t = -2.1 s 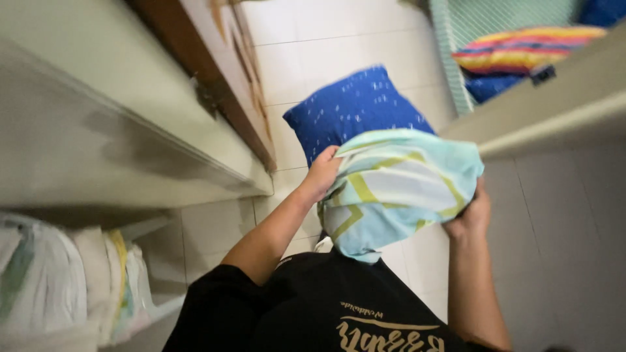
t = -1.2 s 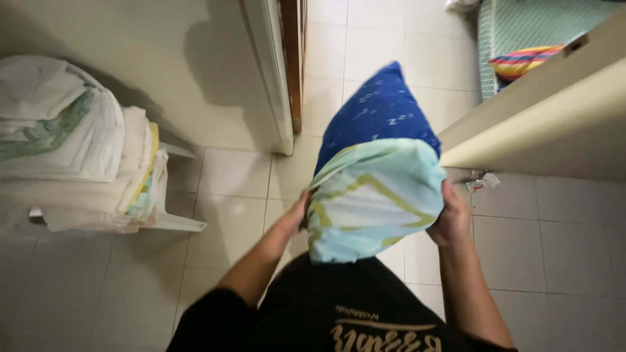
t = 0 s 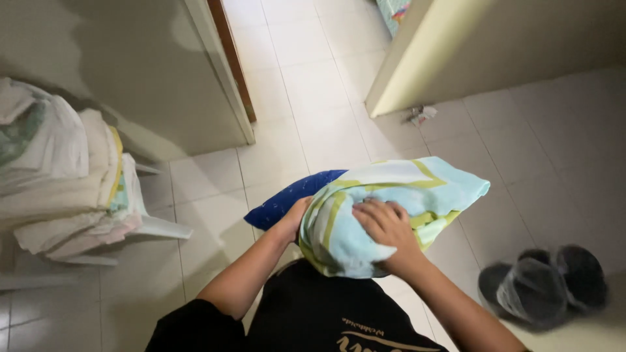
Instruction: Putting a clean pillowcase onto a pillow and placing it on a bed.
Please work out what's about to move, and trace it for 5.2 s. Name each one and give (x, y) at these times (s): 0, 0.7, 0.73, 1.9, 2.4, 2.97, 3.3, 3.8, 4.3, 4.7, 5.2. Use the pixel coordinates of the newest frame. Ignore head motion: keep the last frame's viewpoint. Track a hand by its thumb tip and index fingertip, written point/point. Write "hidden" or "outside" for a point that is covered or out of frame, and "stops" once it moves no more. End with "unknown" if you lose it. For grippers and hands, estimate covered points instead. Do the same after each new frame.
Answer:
blue pillow with white Z pattern: (303, 196) (277, 259) (273, 258) (215, 258) (213, 189) (208, 175) (205, 166) (255, 279) outside outside outside
mint and olive patterned pillowcase: (381, 207) (362, 287) (357, 286) (266, 250) (266, 249) (263, 242) (262, 228) (197, 266) (81, 192) outside outside
left hand: (321, 197)/(333, 201) (303, 247)/(310, 255) (299, 245)/(305, 253) (233, 242)/(234, 246) (197, 208)/(203, 214) (210, 275)/(233, 277) (166, 198)/(188, 196) (149, 217)/(146, 211) outside outside outside
right hand: (362, 240)/(354, 210) (348, 280)/(351, 263) (343, 279)/(346, 264) (293, 231)/(297, 224) (338, 244)/(331, 231) (316, 214)/(307, 194) (357, 232)/(343, 208) (211, 233)/(192, 224) (189, 229)/(204, 216) (5, 220)/outside outside

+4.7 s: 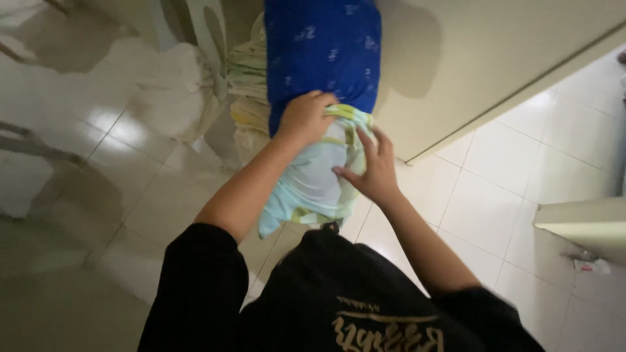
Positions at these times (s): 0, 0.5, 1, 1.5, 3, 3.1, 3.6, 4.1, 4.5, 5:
blue pillow with white Z pattern: (323, 73) (329, 46) (346, 39) (358, 36) (330, 29) (330, 30) (319, 20) (307, 25) (308, 27) (312, 23)
mint and olive patterned pillowcase: (318, 171) (340, 130) (359, 123) (352, 123) (316, 143) (319, 134) (307, 121) (314, 113) (303, 118) (322, 113)
left hand: (335, 114)/(334, 103) (300, 108)/(287, 96) (343, 91)/(338, 75) (362, 81)/(372, 81) (326, 103)/(326, 90) (324, 90)/(325, 86) (299, 75)/(315, 57) (308, 79)/(314, 77) (296, 67)/(300, 54) (309, 72)/(308, 54)
right hand: (336, 170)/(359, 129) (381, 76)/(378, 68) (409, 84)/(420, 62) (352, 148)/(354, 143) (347, 46)/(349, 52) (349, 55)/(353, 59) (351, 77)/(351, 74) (341, 35)/(344, 32) (329, 69)/(334, 51) (356, 60)/(361, 41)

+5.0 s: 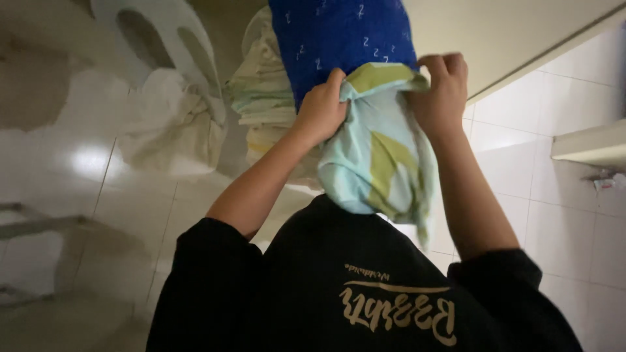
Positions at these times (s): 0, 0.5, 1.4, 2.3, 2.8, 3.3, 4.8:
blue pillow with white Z pattern: (347, 49) (359, 38) (348, 48) (316, 86) (315, 67) (313, 48) (295, 107)
mint and olive patterned pillowcase: (379, 147) (419, 120) (339, 155) (321, 177) (330, 161) (340, 148) (365, 183)
left hand: (350, 101)/(344, 81) (393, 55)/(393, 45) (291, 78)/(289, 61) (332, 131)/(327, 122) (350, 118)/(340, 104) (362, 78)/(356, 57) (362, 157)/(348, 156)
right hand: (411, 84)/(420, 64) (420, 174)/(433, 167) (390, 177)/(393, 156) (353, 159)/(358, 128) (369, 113)/(373, 101) (376, 120)/(373, 105) (361, 102)/(367, 119)

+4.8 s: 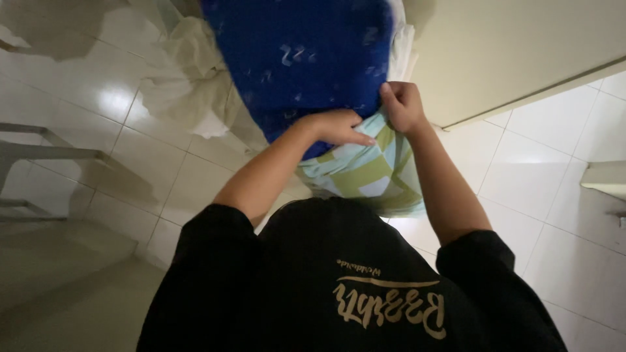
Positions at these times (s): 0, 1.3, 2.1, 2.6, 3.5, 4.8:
blue pillow with white Z pattern: (313, 78) (338, 75) (340, 60) (361, 70) (528, 259) outside
mint and olive patterned pillowcase: (370, 171) (362, 155) (360, 166) (368, 173) (458, 322) (478, 225)
left hand: (371, 143)/(358, 140) (346, 126)/(340, 119) (360, 124)/(352, 120) (345, 161)/(344, 149) (459, 312)/(461, 306) (532, 252)/(524, 251)
right hand: (383, 85)/(386, 105) (404, 134)/(415, 127) (371, 138)/(372, 121) (413, 165)/(409, 150) (552, 214)/(615, 203) outside

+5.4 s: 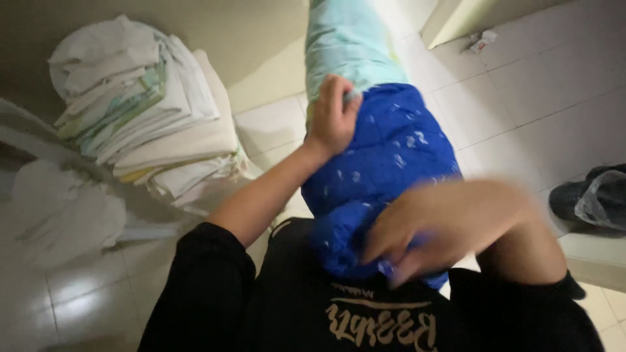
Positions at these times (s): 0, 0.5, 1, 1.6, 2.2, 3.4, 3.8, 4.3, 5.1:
blue pillow with white Z pattern: (379, 152) (361, 186) (375, 176) (390, 188) (387, 190) (316, 175) (208, 169) (186, 202) (228, 195)
mint and olive patterned pillowcase: (350, 51) (318, 73) (360, 48) (369, 56) (376, 59) (237, 72) (143, 63) (128, 86) (194, 57)
left hand: (357, 92)/(346, 87) (351, 125)/(343, 121) (365, 115)/(360, 106) (379, 143)/(382, 117) (356, 133)/(363, 103) (238, 117)/(229, 91) (116, 138)/(84, 113) (149, 153)/(134, 134) (214, 165)/(211, 149)
right hand: (403, 285)/(373, 266) (371, 131)/(369, 116) (408, 116)/(400, 102) (403, 142)/(407, 86) (398, 152)/(393, 136) (315, 101)/(311, 89) (209, 104)/(194, 80) (178, 147)/(183, 136) (278, 121)/(291, 79)

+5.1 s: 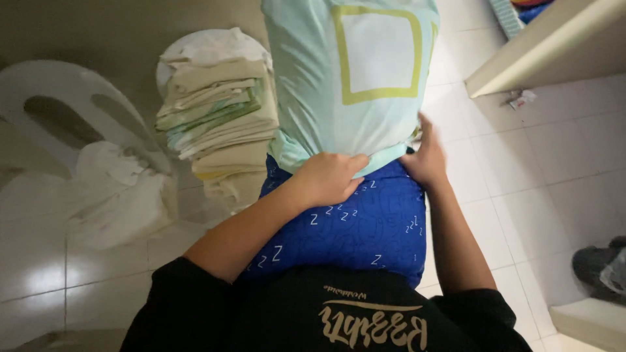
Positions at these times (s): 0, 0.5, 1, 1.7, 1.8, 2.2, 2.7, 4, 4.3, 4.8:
blue pillow with white Z pattern: (347, 210) (409, 182) (542, 178) (504, 224) (502, 223) (511, 235) (484, 220) (294, 237) (294, 239) (323, 226)
mint and olive patterned pillowcase: (350, 80) (439, 68) (605, 50) (463, 99) (481, 93) (479, 96) (437, 92) (243, 110) (243, 107) (322, 88)
left hand: (362, 182)/(360, 167) (401, 136)/(402, 111) (546, 95)/(568, 52) (500, 152)/(494, 138) (514, 147)/(515, 139) (541, 174)/(544, 170) (512, 168)/(508, 166) (267, 176)/(263, 158) (267, 197)/(273, 175) (290, 61)/(282, 48)
right hand: (396, 148)/(420, 113) (484, 153)/(476, 146) (619, 124)/(625, 121) (512, 192)/(518, 165) (485, 201)/(495, 175) (506, 181)/(499, 181) (495, 149)/(483, 141) (314, 185)/(312, 173) (309, 196)/(297, 176) (356, 199)/(338, 173)

